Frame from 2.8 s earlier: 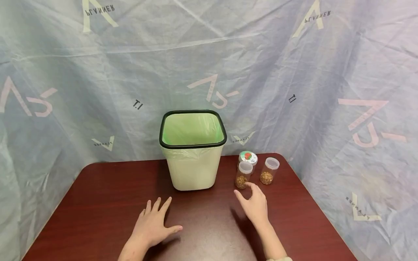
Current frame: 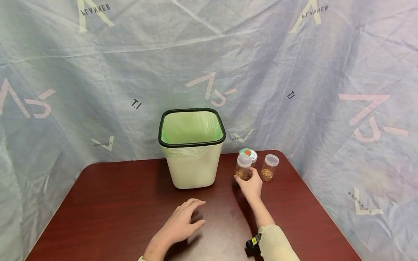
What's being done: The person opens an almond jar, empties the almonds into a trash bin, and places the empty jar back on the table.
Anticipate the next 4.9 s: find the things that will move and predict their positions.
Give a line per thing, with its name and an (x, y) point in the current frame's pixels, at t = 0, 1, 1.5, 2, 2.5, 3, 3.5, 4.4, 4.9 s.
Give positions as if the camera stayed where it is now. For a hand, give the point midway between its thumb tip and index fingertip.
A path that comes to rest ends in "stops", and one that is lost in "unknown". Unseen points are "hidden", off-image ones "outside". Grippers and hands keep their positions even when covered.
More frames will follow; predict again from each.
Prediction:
clear plastic almond jar: (244, 169) (228, 179) (217, 186) (211, 186) (209, 188) (204, 191) (200, 192) (201, 197) (202, 197)
translucent round jar lid: (244, 160) (225, 171) (210, 179) (201, 179) (196, 182) (190, 187) (185, 191) (182, 196) (183, 197)
left hand: (206, 212) (193, 192) (188, 185) (189, 180) (192, 186) (191, 191) (189, 193) (187, 199) (188, 199)
right hand: (242, 173) (228, 183) (218, 191) (212, 188) (211, 190) (208, 191) (206, 192) (207, 197) (207, 198)

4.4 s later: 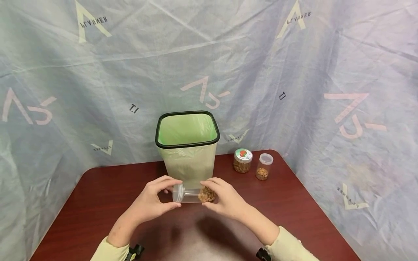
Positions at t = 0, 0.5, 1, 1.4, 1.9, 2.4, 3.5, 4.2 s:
left hand: (182, 196) (183, 196) (184, 197) (183, 205) (180, 194) (180, 194) stops

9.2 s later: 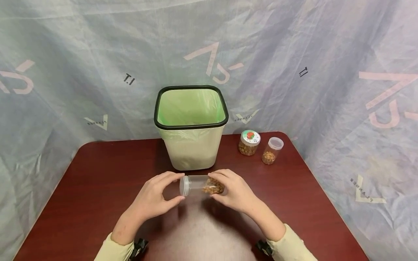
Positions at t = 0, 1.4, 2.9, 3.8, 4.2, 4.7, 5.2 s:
translucent round jar lid: (184, 186) (184, 186) (183, 187) (182, 189) (180, 190) (172, 190) (165, 189)
left hand: (184, 187) (184, 187) (183, 188) (185, 190) (182, 191) (174, 191) (168, 190)

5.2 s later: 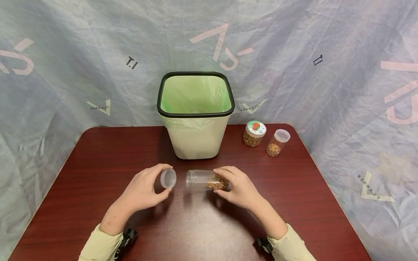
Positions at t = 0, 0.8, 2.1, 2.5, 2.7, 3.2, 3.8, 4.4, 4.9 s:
translucent round jar lid: (168, 178) (153, 176) (129, 160) (121, 156) (119, 155) (115, 150) (112, 150) (113, 152) (113, 153)
left hand: (171, 179) (156, 179) (131, 160) (123, 155) (121, 154) (116, 151) (113, 149) (114, 153) (114, 153)

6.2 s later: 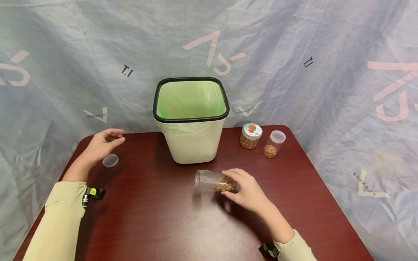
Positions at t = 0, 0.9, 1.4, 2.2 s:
left hand: (123, 134) (144, 108) (153, 95) (159, 92)

